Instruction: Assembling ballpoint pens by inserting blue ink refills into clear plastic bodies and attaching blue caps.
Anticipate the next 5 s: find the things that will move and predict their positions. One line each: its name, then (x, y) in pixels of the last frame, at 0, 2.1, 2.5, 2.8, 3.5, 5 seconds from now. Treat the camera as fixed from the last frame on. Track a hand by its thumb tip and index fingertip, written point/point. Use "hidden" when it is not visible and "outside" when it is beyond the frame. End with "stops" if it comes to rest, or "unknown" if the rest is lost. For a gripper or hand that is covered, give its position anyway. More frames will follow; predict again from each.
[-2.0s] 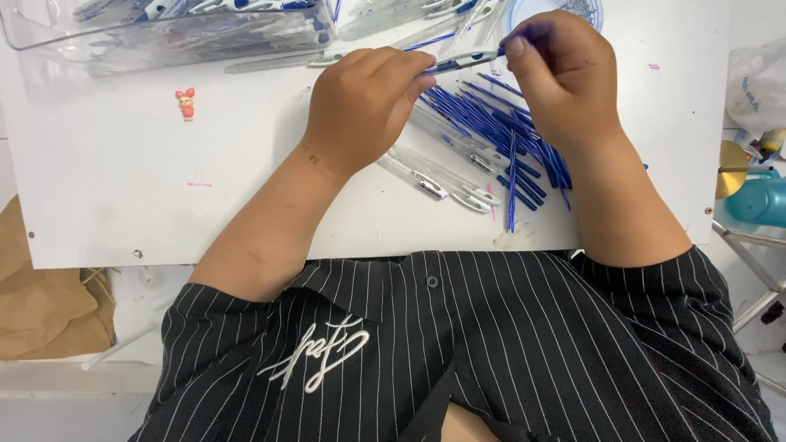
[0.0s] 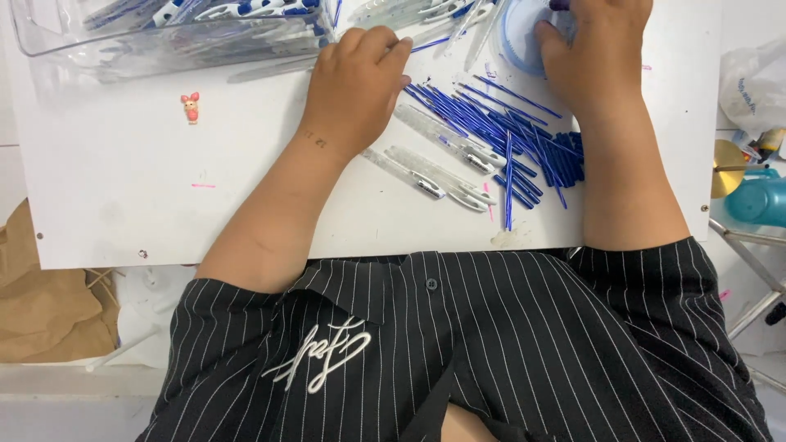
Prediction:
blue ink refill: (422, 47) (422, 47) (422, 47) (422, 47) (422, 47) (442, 66)
left hand: (399, 77)/(403, 45) (394, 51)/(390, 59) (394, 51)/(391, 59) (395, 51)/(392, 59) (394, 51)/(395, 63) (402, 54)/(398, 55)

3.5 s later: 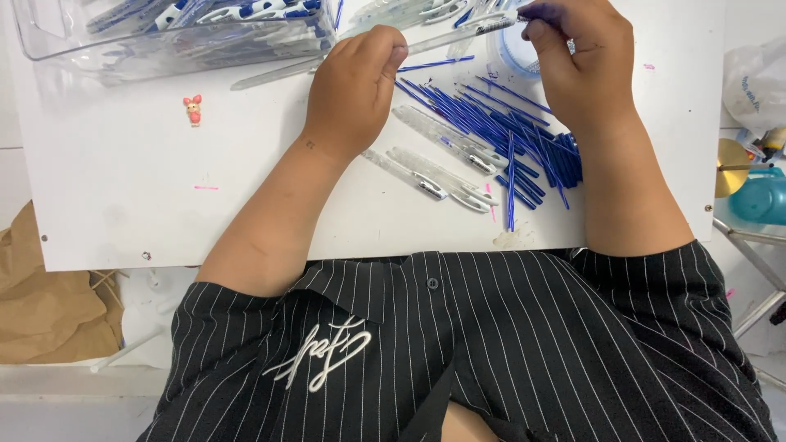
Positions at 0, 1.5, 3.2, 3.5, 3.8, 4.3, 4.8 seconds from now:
blue ink refill: (435, 64) (441, 66) hidden (448, 41) (438, 39) (441, 42) (450, 42)
left hand: (394, 52)/(395, 64) (402, 55)/(398, 56) (397, 53)/(398, 56) (403, 57)/(403, 58) (403, 58)/(401, 57) stops
right hand: (537, 24)/(524, 16) (475, 63)/(477, 55) unknown

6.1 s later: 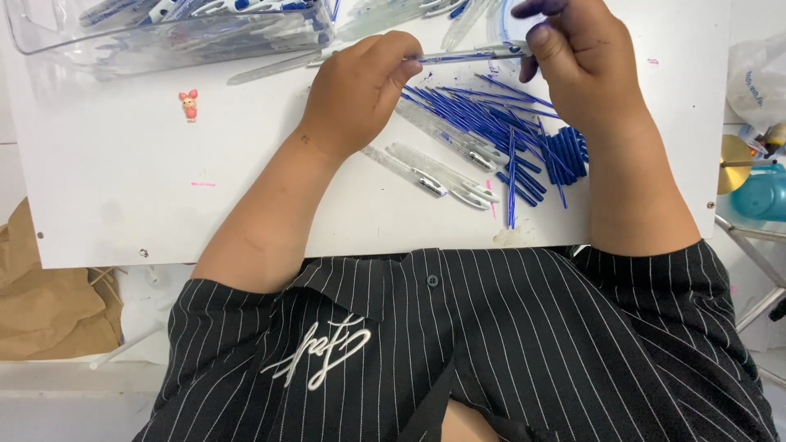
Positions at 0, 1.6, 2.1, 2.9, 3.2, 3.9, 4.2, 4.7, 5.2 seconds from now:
clear pen body: hidden hidden hidden (405, 30) (413, 35) (434, 52) (423, 32) stops
blue ink refill: (516, 92) (516, 92) (516, 92) (516, 92) (516, 92) (516, 92) (516, 92) (496, 75) (537, 43)
left hand: (412, 61)/(411, 66) (165, 25)/outside (401, 58)/(409, 7) (379, 46)/(387, 28) (365, 47)/(397, 36) (388, 58)/(423, 50) (389, 49)/(410, 36) (397, 50)/(410, 40) (399, 50)/(413, 38)

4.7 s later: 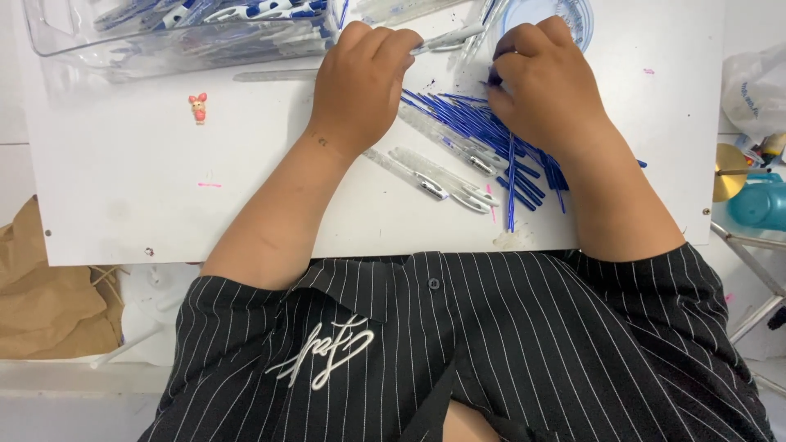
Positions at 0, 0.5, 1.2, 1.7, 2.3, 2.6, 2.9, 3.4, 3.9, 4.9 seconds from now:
clear pen body: (426, 44) (425, 41) (436, 56) stops
blue ink refill: (494, 83) (530, 55) (584, 18) (522, 37) (434, 49) (431, 55) stops
blue pen cap: hidden hidden hidden hidden hidden hidden (494, 109) (480, 92) (508, 46) (518, 41)
left hand: (399, 59)/(412, 49) (401, 59)/(415, 47) (407, 67)/(429, 60) (415, 70)/(430, 62) (409, 70)/(421, 62) (412, 73)/(425, 62) (413, 72)/(425, 60) (414, 75)/(427, 62) (409, 73)/(432, 61) (400, 70)/(429, 57)
right hand: (490, 84)/(500, 71) (544, 37)/(519, 23) (539, 34)/(518, 14) (488, 72)/(482, 69) (508, 123)/(510, 118) (509, 121)/(517, 108) (503, 113)/(497, 91) (489, 99)/(489, 87) (523, 48)/(520, 40) (551, 29)/(548, 35)

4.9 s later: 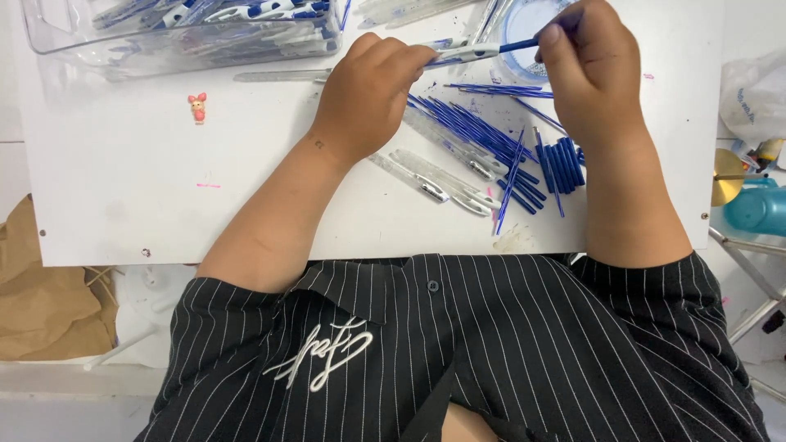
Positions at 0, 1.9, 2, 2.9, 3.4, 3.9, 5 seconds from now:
clear pen body: hidden (416, 47) (416, 47) (435, 66) (437, 61) (443, 54) (434, 56)
left hand: (402, 72)/(430, 60) (374, 12)/(387, 3) (399, 51)/(415, 23) (401, 64)/(419, 66) (403, 68)/(420, 65) (384, 73)/(417, 61) (420, 69)/(414, 61)

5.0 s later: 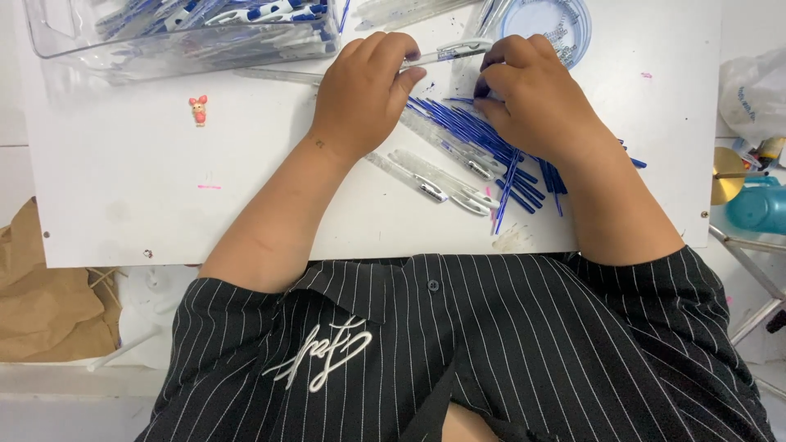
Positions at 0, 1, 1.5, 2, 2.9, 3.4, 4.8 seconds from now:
clear pen body: (430, 56) (434, 54) (442, 67) (437, 54) (437, 52) (435, 51) (440, 71)
blue ink refill: (479, 99) (589, 31) (502, 62) (495, 36) (446, 51) (437, 53) (441, 73)
blue pen cap: hidden hidden hidden (567, 146) (525, 24) (519, 41) (506, 60)
left hand: (417, 70)/(411, 62) (413, 65)/(417, 66) (423, 75)/(424, 75) (418, 69)/(412, 68) (419, 69)/(417, 62) (416, 65)/(415, 57) (422, 82)/(423, 72)
right hand: (480, 103)/(482, 85) (587, 16)/(542, 27) (492, 98)/(487, 31) (570, 158)/(588, 160) (539, 25)/(529, 13) (531, 45)/(533, 35) (505, 55)/(501, 63)

